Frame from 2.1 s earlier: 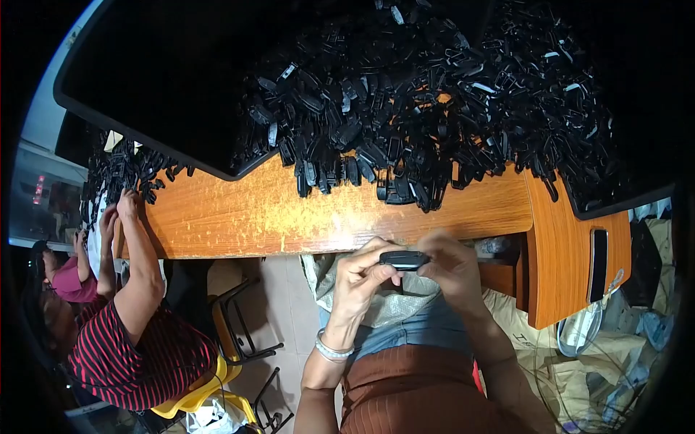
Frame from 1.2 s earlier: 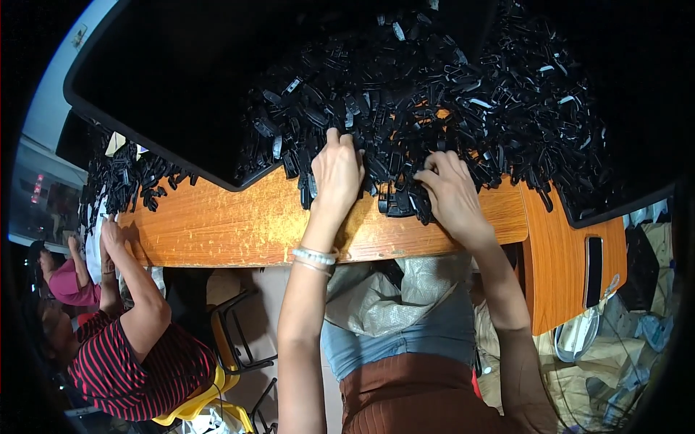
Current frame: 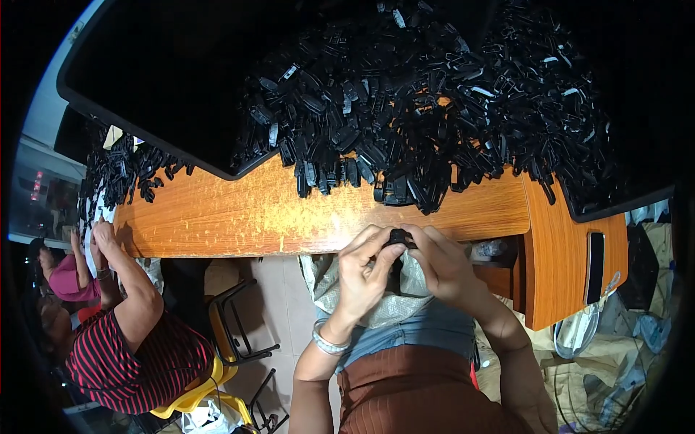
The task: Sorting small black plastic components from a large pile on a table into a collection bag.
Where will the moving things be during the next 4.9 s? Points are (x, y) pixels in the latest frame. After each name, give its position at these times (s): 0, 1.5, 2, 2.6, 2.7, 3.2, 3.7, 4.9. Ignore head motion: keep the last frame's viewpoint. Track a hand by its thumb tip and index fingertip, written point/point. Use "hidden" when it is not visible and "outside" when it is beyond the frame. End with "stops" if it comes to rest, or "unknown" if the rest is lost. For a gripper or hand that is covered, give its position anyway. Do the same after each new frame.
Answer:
black plastic shell: hidden (363, 188) (385, 239) (388, 263) (388, 263) hidden hidden hidden
black plastic frame: hidden (422, 205) (405, 238) (396, 266) (397, 266) hidden hidden hidden
black plastic frame: hidden hidden hidden hidden hidden hidden (430, 203) (418, 196)
left hand: (398, 250)/(398, 231) (374, 198)/(365, 167) (389, 251)/(388, 231) (381, 265)/(385, 246) (381, 268)/(390, 252) (363, 173)/(362, 156) (385, 217)/(383, 195) (388, 220)/(392, 199)
right hand: (412, 254)/(403, 230) (425, 209)/(417, 195) (410, 246)/(399, 222) (405, 269)/(397, 248) (406, 271)/(399, 257) (414, 202)/(427, 198) (433, 212)/(433, 193) (417, 208)/(415, 202)

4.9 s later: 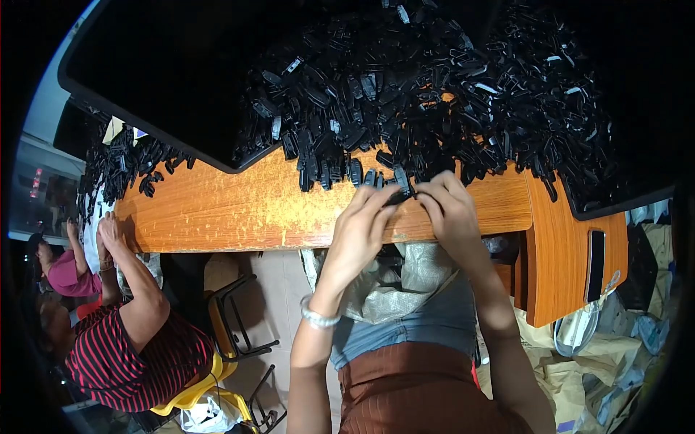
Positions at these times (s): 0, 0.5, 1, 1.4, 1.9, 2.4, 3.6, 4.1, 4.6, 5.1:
black plastic shell: (396, 197) (396, 192) (396, 192) (396, 192) (396, 192) (396, 192) (390, 203) (395, 211) (401, 239) hidden
black plastic frame: (421, 190) (432, 192) (432, 204) (414, 232) (414, 239) (406, 263) hidden hidden hidden hidden
black plastic shell: hidden hidden (394, 216) (394, 233) (400, 237) (396, 260) hidden hidden hidden hidden
black plastic frame: hidden hidden hidden hidden hidden hidden (409, 193) (412, 211) (411, 243) hidden
left hand: (391, 214)/(395, 192) (385, 186)/(376, 179) (395, 225)/(391, 208) (392, 245)/(388, 224) (401, 249)/(397, 231) (391, 263)/(396, 250) (392, 213)/(394, 200) (395, 221)/(392, 206) (398, 245)/(399, 225) (370, 213)/(368, 195)
right hand: (420, 202)/(418, 196) (421, 185)/(423, 177) (428, 216)/(427, 192) (421, 236)/(408, 217) (420, 248)/(412, 226) (416, 264)/(408, 253) (414, 195)/(405, 168) (422, 220)/(409, 199) (413, 251)/(409, 226) (402, 220)/(405, 207)

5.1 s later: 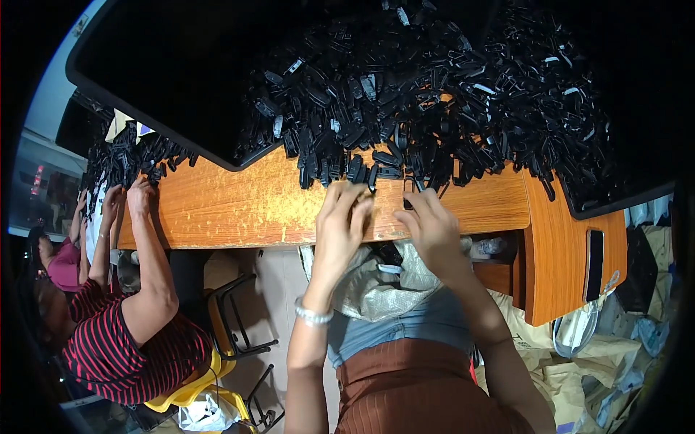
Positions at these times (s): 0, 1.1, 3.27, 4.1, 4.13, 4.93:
black plastic frame: (408, 194) (411, 230) hidden hidden hidden hidden
black plastic shell: (359, 179) (393, 231) hidden hidden hidden hidden
black plastic shell: hidden (362, 182) (362, 182) (362, 187) (363, 188) (377, 238)
left hand: (369, 210)/(367, 193) (389, 244)/(387, 226) unknown
right hand: (400, 218)/(403, 205) (414, 240)/(404, 215) (319, 365)/(295, 383) (373, 180)/(375, 173) (372, 180)/(374, 173) (401, 236)/(390, 211)

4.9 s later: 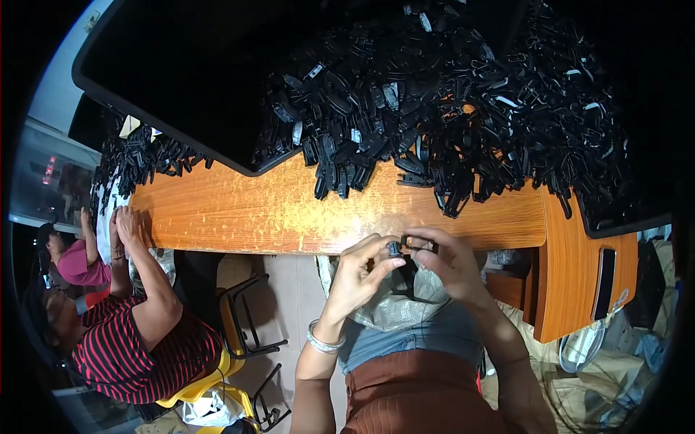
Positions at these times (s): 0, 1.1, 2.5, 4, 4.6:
black plastic shell: (394, 251) (405, 268) hidden hidden hidden
black plastic frame: (419, 243) (416, 273) hidden hidden hidden
black plastic frame: hidden hidden hidden (433, 210) (447, 220)
left hand: (399, 262)/(396, 238) (402, 273)/(409, 260) (409, 253)/(404, 234) (417, 154)/(408, 130) (395, 206)/(379, 213)
right hand: (419, 252)/(409, 226) (425, 276)/(420, 261) (433, 245)/(422, 225) (435, 223)/(436, 214) (455, 221)/(449, 213)

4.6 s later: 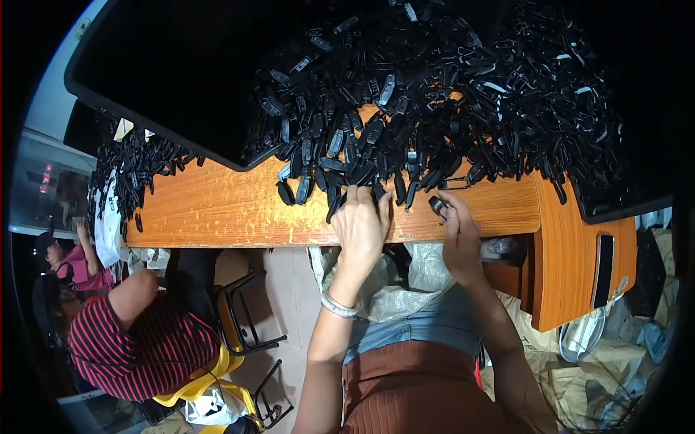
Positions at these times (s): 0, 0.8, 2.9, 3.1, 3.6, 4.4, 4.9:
black plastic frame: (439, 207) (425, 228) hidden hidden hidden hidden hidden
black plastic shell: (377, 192) (403, 241) hidden hidden hidden hidden hidden
black plastic shell: hidden (333, 210) (331, 225) (391, 245) (385, 227) (377, 232) (384, 248)
black plastic frame: (456, 182) (456, 182) (460, 196) (404, 241) (408, 234) (426, 219) (403, 244)
left hand: (385, 194)/(369, 202) (404, 254)/(401, 232) (342, 225)/(335, 216) (399, 262)/(395, 235) (394, 258)/(397, 228) (386, 243)/(382, 222) (389, 258)/(387, 239)
right hand: (447, 208)/(441, 200) (421, 238)/(416, 225) (462, 208)/(464, 193) (411, 252)/(406, 231) (408, 251)/(405, 230) (416, 232)/(417, 213) (408, 256)/(398, 236)

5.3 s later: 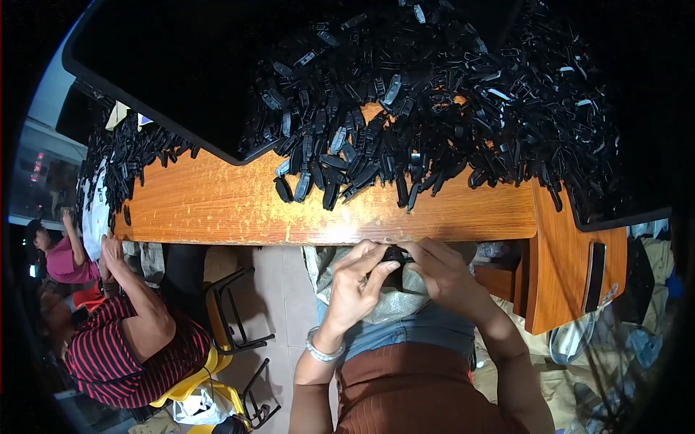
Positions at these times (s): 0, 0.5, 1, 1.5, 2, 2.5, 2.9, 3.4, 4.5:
black plastic shell: hidden hidden hidden (398, 231) (410, 246) (398, 254) (402, 251) (395, 266) hidden
black plastic frame: hidden hidden (424, 213) (422, 233) (443, 230) (421, 250) (414, 254) (405, 271) hidden
left hand: (390, 259)/(393, 243) (391, 269)/(400, 254) (366, 184)/(356, 172) (404, 241)/(396, 219) (408, 255)/(414, 240) (400, 266)/(400, 246) (406, 264)/(407, 245) (390, 272)/(402, 258) (388, 241)/(386, 225)
right hand: (411, 267)/(400, 246) (418, 274)/(411, 256) (411, 216)/(420, 200) (420, 240)/(421, 224) (434, 240)/(431, 215) (424, 261)/(410, 238) (418, 267)/(410, 244) (412, 278)/(408, 264) (406, 247)/(398, 225)

